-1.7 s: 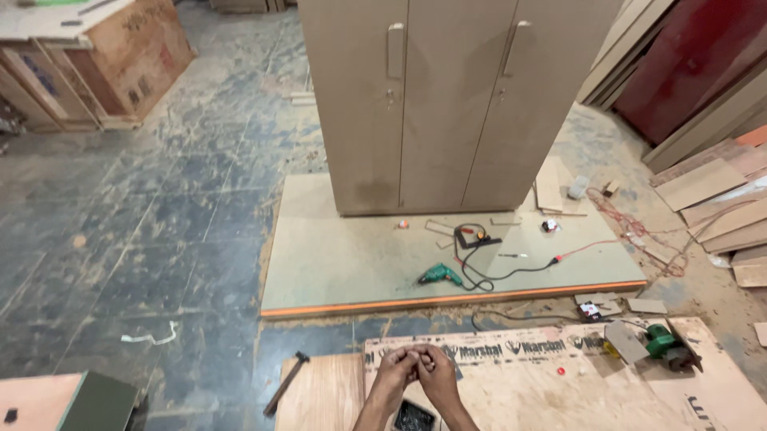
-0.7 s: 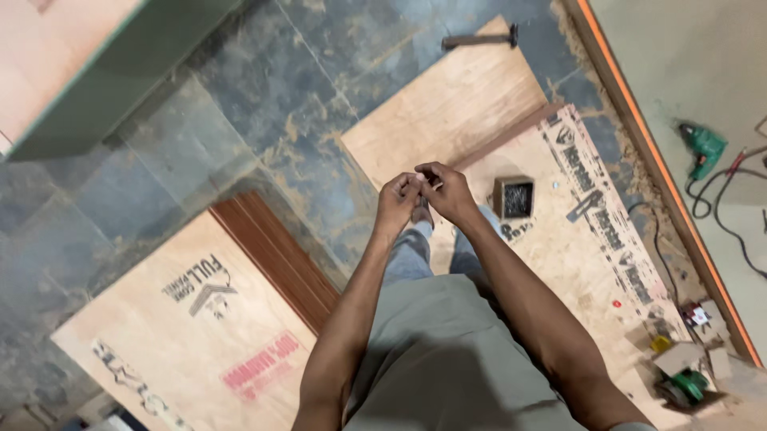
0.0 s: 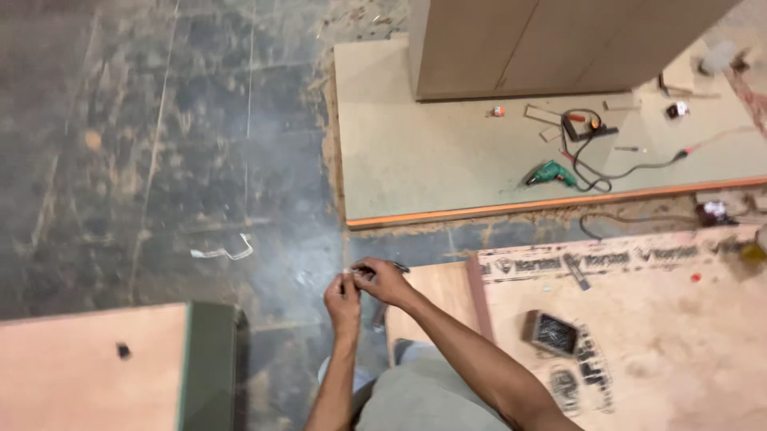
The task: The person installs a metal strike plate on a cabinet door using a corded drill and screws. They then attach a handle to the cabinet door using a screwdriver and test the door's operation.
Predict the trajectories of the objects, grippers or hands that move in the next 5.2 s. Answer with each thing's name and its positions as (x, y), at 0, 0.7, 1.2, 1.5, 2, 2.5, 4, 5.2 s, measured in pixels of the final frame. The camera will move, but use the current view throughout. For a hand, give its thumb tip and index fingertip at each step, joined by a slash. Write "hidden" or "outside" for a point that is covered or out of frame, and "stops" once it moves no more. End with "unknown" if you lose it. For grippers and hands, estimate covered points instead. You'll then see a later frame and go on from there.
left hand: (350, 271)/(362, 281) (320, 273)/(322, 289) (312, 274)/(318, 285) (302, 275)/(314, 278) (317, 268)/(324, 276) (320, 264)/(327, 275) (306, 258)/(317, 265) (449, 302)/(442, 301)
right hand: (355, 277)/(356, 267) (323, 283)/(329, 276) (313, 280)/(322, 275) (313, 279)/(319, 274) (311, 277)/(314, 269) (314, 275)/(319, 272) (317, 279)/(315, 286) (457, 317)/(450, 306)

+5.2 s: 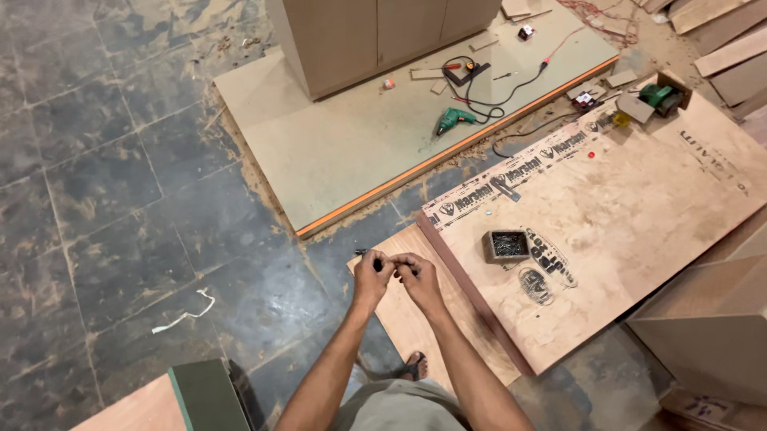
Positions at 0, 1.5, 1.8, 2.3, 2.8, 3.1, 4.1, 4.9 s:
left hand: (390, 260)/(385, 262) (456, 234)/(452, 236) (482, 219)/(475, 221) (496, 184)/(494, 188) (525, 170)/(521, 176) (550, 166)/(545, 172) (562, 158)/(561, 164) (563, 164)/(562, 167)
right hand: (400, 267)/(391, 262) (468, 240)/(462, 230) (492, 225)/(487, 217) (511, 179)/(503, 178) (544, 162)/(532, 164) (565, 158)/(554, 162) (573, 162)/(574, 167) (580, 155)/(573, 161)

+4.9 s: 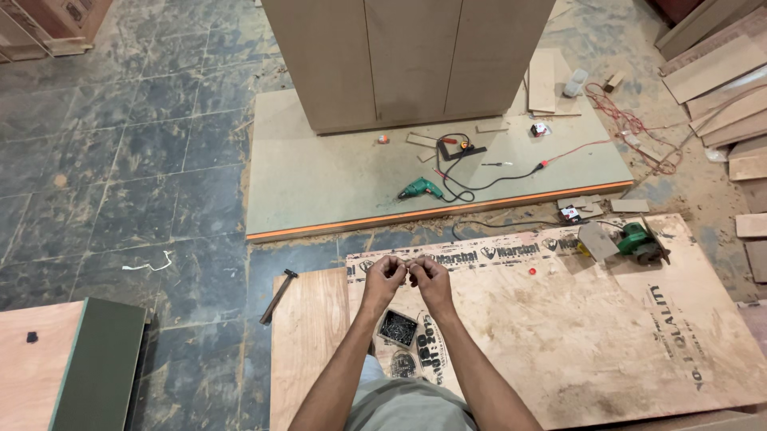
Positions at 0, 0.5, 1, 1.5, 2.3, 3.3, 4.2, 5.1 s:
left hand: (405, 266)/(403, 269) (405, 266)/(397, 273) (404, 265)/(397, 273) (403, 264)/(398, 270) (403, 268)/(403, 272) (393, 262)/(388, 265) (362, 257)/(358, 262) (384, 261)/(384, 265)
right hand: (413, 265)/(406, 267) (411, 267)/(401, 266) (413, 266)/(402, 265) (416, 264)/(405, 263) (414, 272)/(404, 267) (398, 264)/(389, 260) (364, 264)/(358, 256) (408, 274)/(406, 274)

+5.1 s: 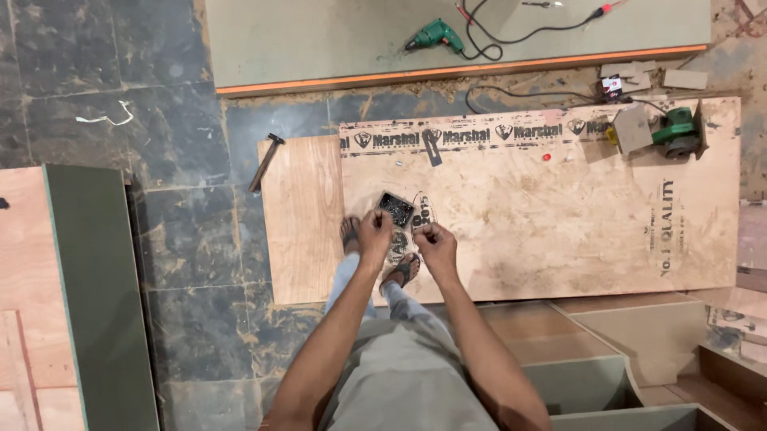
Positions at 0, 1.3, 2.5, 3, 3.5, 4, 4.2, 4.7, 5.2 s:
left hand: (389, 211)/(389, 216) outside outside outside outside outside outside outside outside
right hand: (418, 231)/(417, 231) outside outside outside outside outside outside outside outside

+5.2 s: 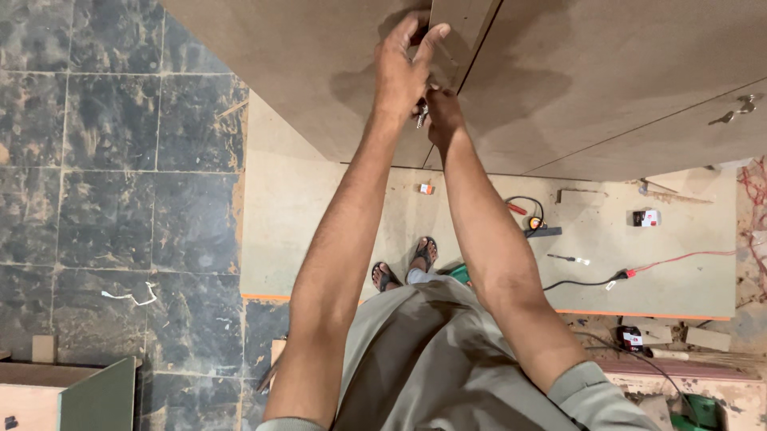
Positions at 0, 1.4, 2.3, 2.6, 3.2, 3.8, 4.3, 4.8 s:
brown cabinet door with handle and lock: (342, 66) (342, 66) (332, 51) (308, 48) (162, 128) (151, 166) (150, 172) (150, 172)
small metal keys on a ring: (422, 113) hidden (427, 130) (427, 130) hidden hidden hidden hidden
left hand: (443, 28)/(438, 20) (442, 27)/(436, 18) (434, 29)/(429, 25) (397, 64)/(403, 71) (201, 227)/(197, 200) (80, 248)/(68, 219) (323, 309)/(323, 313) (382, 349)/(381, 362)
right hand: (422, 82)/(416, 81) (423, 84)/(423, 91) (438, 111)/(442, 117) (451, 136)/(458, 118) (379, 171)/(369, 161) (397, 191)/(390, 184) (446, 275)/(447, 274) (503, 407)/(503, 417)

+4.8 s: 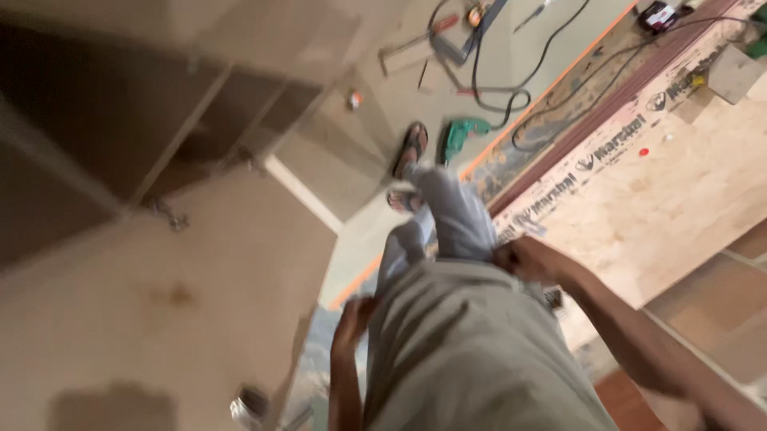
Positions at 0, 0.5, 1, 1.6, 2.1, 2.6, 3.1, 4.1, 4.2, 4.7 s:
red pencil: (467, 91) (467, 91) (480, 91) (503, 91) (461, 147) (464, 142) (448, 155) (438, 162) (437, 159) (454, 157)
left hand: (366, 289)/(378, 297) (405, 143)/(401, 147) (369, 131)/(366, 136) (377, 95)/(377, 92) (162, 44)/(99, 10) outside (219, 5)/outside (257, 15)/outside (255, 19)/outside (225, 1)/outside
right hand: (483, 256)/(494, 263) (450, 141)/(457, 130) (460, 105)/(464, 96) (482, 67)/(481, 56) (297, 113)/(296, 80) (255, 104)/(226, 67) (238, 103)/(193, 49) (263, 124)/(204, 39) (262, 125)/(201, 40) (271, 139)/(251, 92)

